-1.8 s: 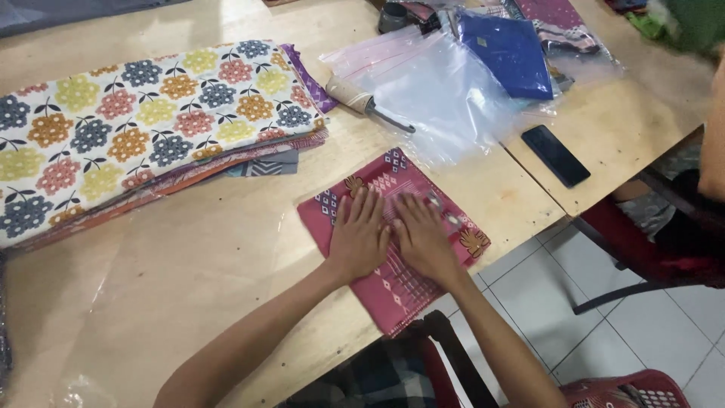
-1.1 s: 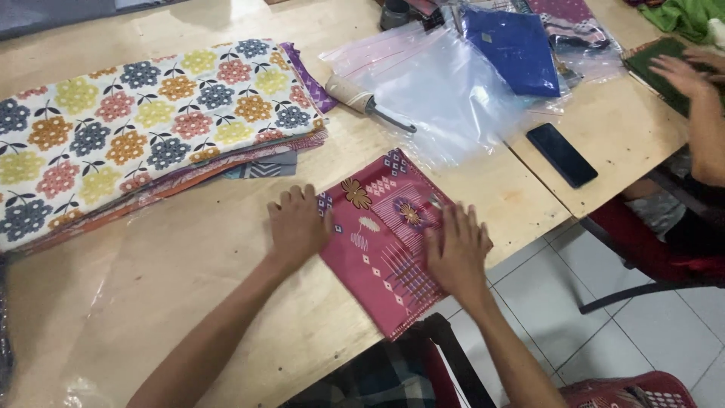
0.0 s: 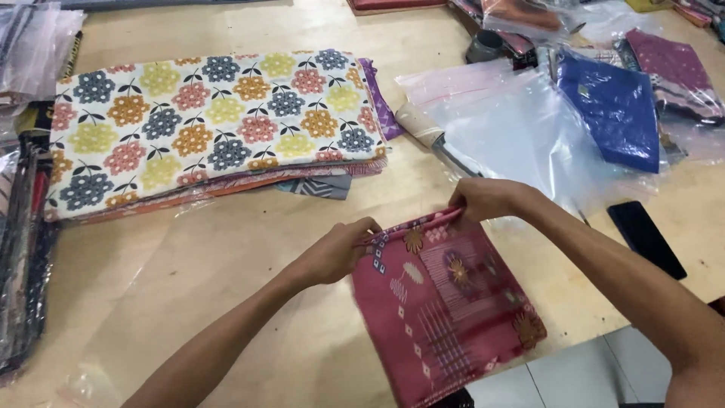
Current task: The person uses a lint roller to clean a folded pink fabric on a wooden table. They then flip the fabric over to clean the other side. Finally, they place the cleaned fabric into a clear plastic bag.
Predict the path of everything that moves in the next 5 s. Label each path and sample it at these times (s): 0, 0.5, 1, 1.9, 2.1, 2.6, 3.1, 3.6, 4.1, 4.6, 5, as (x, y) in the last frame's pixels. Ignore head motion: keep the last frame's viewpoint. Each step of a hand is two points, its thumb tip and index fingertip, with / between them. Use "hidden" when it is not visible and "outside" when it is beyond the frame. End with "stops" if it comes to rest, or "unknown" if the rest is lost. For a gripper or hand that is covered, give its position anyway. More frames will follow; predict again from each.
folded pink patterned fabric: (444, 300) (442, 293) (442, 292) (464, 262) (463, 262) (479, 276) (487, 286) stops
clear plastic zip bag: (198, 320) (198, 320) (198, 320) (198, 320) (198, 320) (198, 320) (202, 340) (236, 337) (288, 317) (295, 328) (307, 326)
left hand: (368, 250)/(380, 239) (365, 247)/(373, 237) (382, 260)/(374, 245) (423, 258)/(386, 215) (444, 306)/(406, 243) (382, 351)/(390, 334) outside outside outside outside outside
right hand: (458, 227)/(459, 228) (451, 224)/(449, 225) (473, 220)/(475, 216) (509, 232)/(527, 214) (515, 248)/(531, 229) (544, 270)/(563, 248) (427, 322)/(425, 287) (416, 389)/(408, 352) outside outside/(364, 402) (323, 401)/(318, 361)

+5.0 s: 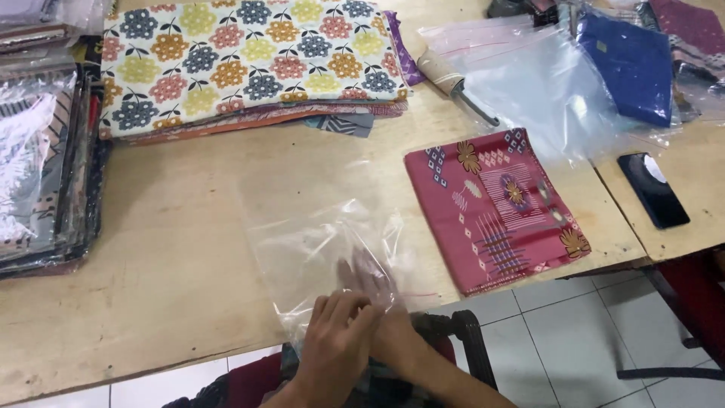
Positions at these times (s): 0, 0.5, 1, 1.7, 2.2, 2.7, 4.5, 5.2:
clear plastic zip bag: (328, 244) (332, 240) (331, 229) (308, 200) (322, 195) (328, 193) (334, 199) (337, 211)
left hand: (368, 312)/(379, 312) (379, 314)/(390, 310) (382, 316)/(388, 312) (326, 234)/(297, 208) (337, 201)/(326, 197) (336, 206)/(328, 177) (315, 155)/(297, 138) (319, 169)/(294, 143)
right hand: (343, 299)/(341, 261) (312, 227)/(323, 195) (280, 206)/(288, 169) (325, 177)/(335, 158) (324, 173)/(342, 145) (349, 126)/(351, 117) (330, 148)/(356, 128) (342, 171)/(353, 155)

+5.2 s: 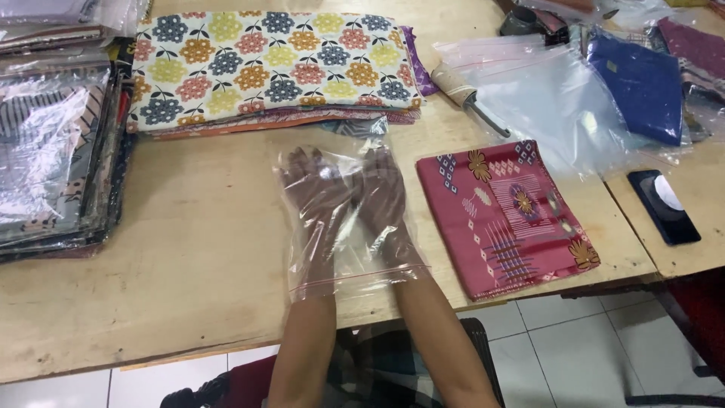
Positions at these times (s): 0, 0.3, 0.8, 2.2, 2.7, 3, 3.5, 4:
clear plastic zip bag: (349, 215) (346, 214) (318, 221) (300, 211) (284, 215) stops
left hand: (333, 173)/(311, 147) (326, 183)/(323, 161) (313, 177)/(293, 156) (325, 280)/(311, 247) (350, 306)/(320, 264) (436, 314)/(412, 268) (472, 209)/(424, 159) (459, 181)/(419, 143)
right hand: (356, 176)/(368, 161) (355, 176)/(368, 156) (336, 249)/(338, 213) (358, 310)/(336, 277) (527, 242)/(521, 225) (543, 203)/(570, 196) (535, 180)/(568, 188) (529, 187)/(558, 197)

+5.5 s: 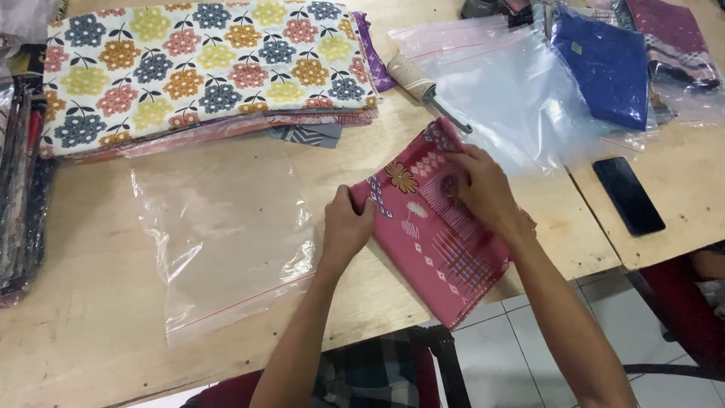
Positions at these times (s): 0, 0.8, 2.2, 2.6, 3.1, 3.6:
folded pink patterned fabric: (444, 221) (438, 236) (354, 317) (345, 292) (327, 264) (306, 242)
clear plastic zip bag: (224, 241) (224, 241) (252, 243) (251, 231) (263, 220) (264, 207)
left hand: (376, 202)/(363, 205) (364, 237)/(365, 222) (277, 276)/(279, 260) (288, 287)/(304, 283) (284, 285)/(297, 282) (274, 277)/(283, 277)
right hand: (455, 174)/(441, 161) (387, 217)/(397, 207) (319, 314)/(316, 293) (305, 284)/(305, 267) (303, 209)/(310, 204) (280, 194)/(291, 191)

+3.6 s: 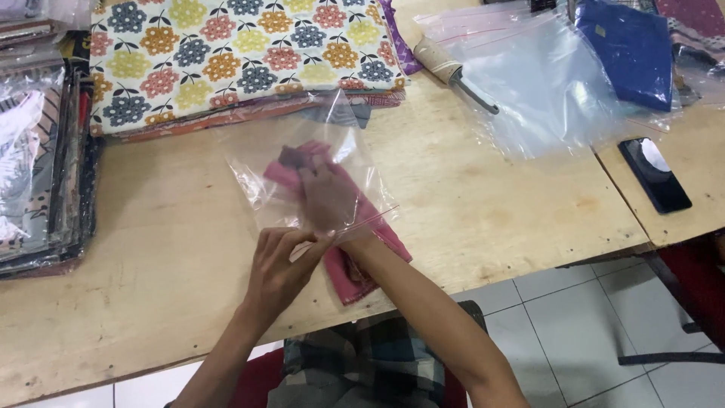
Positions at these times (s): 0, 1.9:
folded pink patterned fabric: (338, 221) (310, 215)
clear plastic zip bag: (312, 176) (298, 190)
left hand: (320, 243)/(329, 242) (327, 230)/(320, 244)
right hand: (312, 175)/(323, 173) (329, 175)/(332, 173)

